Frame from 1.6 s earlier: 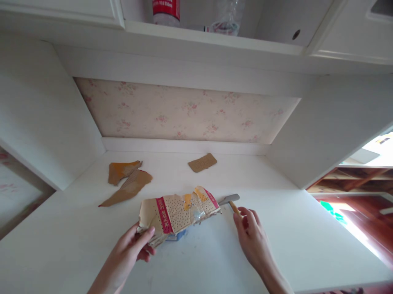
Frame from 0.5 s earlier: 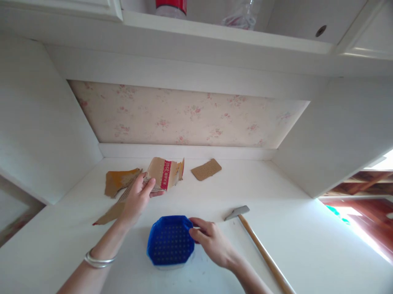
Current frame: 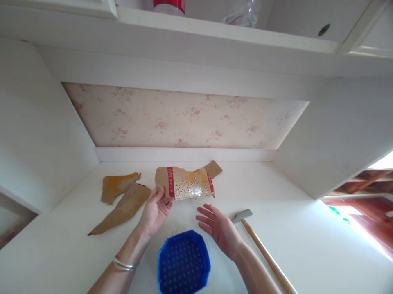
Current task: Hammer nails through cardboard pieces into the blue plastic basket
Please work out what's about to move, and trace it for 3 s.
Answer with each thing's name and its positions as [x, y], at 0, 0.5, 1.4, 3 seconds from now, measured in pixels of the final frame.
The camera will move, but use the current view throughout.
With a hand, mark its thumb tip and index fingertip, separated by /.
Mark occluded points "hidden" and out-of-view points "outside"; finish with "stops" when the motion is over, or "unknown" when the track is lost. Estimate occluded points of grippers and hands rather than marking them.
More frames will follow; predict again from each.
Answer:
perforated cardboard with red stripes: [184, 183] [190, 187] [190, 195] [197, 210]
left hand: [166, 189]/[164, 186] [172, 192]/[175, 185] [180, 198]/[180, 192] [189, 206]/[191, 202]
right hand: [210, 204]/[203, 205] [205, 197]/[203, 197] [198, 215]/[196, 212] [203, 205]/[203, 200]

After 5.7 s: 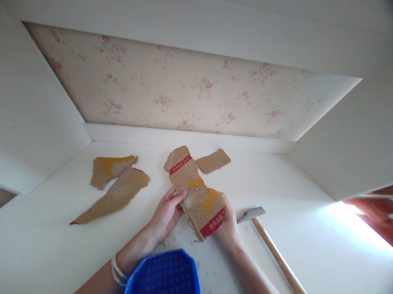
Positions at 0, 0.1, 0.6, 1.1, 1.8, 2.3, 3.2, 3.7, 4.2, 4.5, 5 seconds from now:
perforated cardboard with red stripes: [196, 194] [187, 184] [195, 191] [191, 194] [180, 183] [201, 201] [204, 214] [204, 214] [205, 207] stops
left hand: [187, 191]/[187, 186] [181, 187]/[180, 180] [197, 200]/[197, 192] [198, 201]/[201, 195] [177, 185]/[179, 177] [192, 197]/[195, 191] [196, 202]/[201, 197] stops

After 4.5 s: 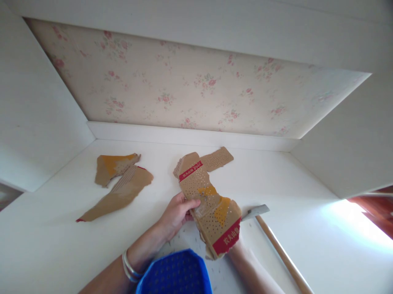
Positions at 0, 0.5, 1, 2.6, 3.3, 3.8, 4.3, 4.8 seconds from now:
perforated cardboard with red stripes: [208, 205] [209, 205] [207, 204] [199, 192] [201, 190] [201, 191] [201, 191] [172, 174]
left hand: [201, 201]/[202, 194] [202, 202]/[203, 195] [201, 201]/[201, 194] [195, 193]/[193, 187] [200, 196]/[201, 201] [199, 197]/[198, 202] [198, 196]/[196, 203] [167, 174]/[167, 174]
right hand: [204, 203]/[205, 196] [209, 203]/[203, 202] [207, 202]/[206, 198] [215, 198]/[216, 191] [203, 200]/[200, 200] [201, 202]/[201, 205] [205, 205]/[203, 206] [234, 191]/[230, 191]

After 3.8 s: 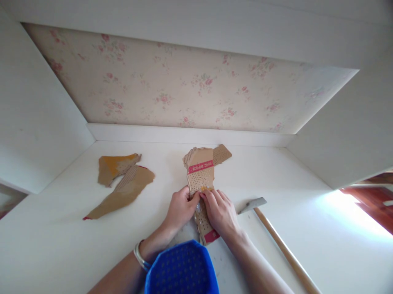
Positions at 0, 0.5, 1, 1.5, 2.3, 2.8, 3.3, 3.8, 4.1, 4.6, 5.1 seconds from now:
perforated cardboard with red stripes: [201, 187] [202, 187] [173, 172] [178, 174] [177, 174] [192, 186] [206, 195] [207, 198] [203, 193] [206, 196] [181, 167]
bunch of metal nails: hidden hidden [228, 186] [211, 187] [215, 193] stops
left hand: [200, 192]/[199, 197] [199, 191]/[197, 198] [169, 172]/[168, 172] [172, 172]/[172, 173] [171, 172]/[171, 173] [186, 179]/[187, 178] [199, 187]/[202, 188] [202, 191]/[204, 192] [198, 186]/[199, 185] [202, 192]/[201, 196] [180, 175]/[179, 177]
right hand: [202, 196]/[202, 200] [206, 199]/[204, 200] [233, 185]/[229, 186] [208, 196]/[201, 196] [213, 192]/[215, 187] [213, 197]/[210, 186] [212, 195]/[210, 183] [209, 196]/[205, 190] [229, 187]/[222, 180] [216, 193]/[211, 191] [226, 191]/[221, 189]

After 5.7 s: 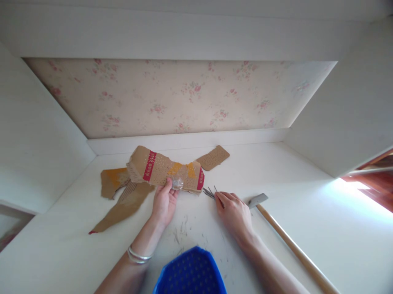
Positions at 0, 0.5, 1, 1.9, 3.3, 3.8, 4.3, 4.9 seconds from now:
perforated cardboard with red stripes: [168, 172] [176, 174] [171, 173] [176, 177] [157, 235] outside outside [162, 261]
right hand: [219, 196]/[214, 199] [209, 203]/[205, 203] [208, 205]/[203, 208] [213, 197]/[208, 199] [230, 213]/[230, 225] [221, 262]/[226, 285] [220, 258]/[223, 283] [233, 203]/[232, 212]

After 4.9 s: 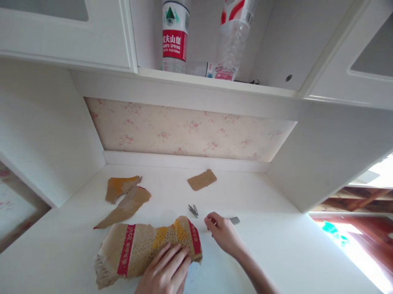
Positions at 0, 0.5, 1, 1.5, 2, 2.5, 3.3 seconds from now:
perforated cardboard with red stripes: [149, 247] [152, 238] stops
single metal nail: hidden hidden [201, 207] [200, 229] [193, 232] [188, 233] hidden
left hand: [183, 268]/[193, 260] [184, 260]/[195, 249] [186, 258]/[195, 247] [191, 254]/[198, 246] [193, 251]/[198, 245] [188, 242]/[191, 233] [192, 235]/[198, 230]
right hand: [206, 219]/[205, 227] [196, 212]/[195, 215] [202, 206]/[201, 208] [205, 230]/[208, 226] [198, 237]/[196, 232] [196, 238]/[193, 233] [208, 246]/[211, 226]

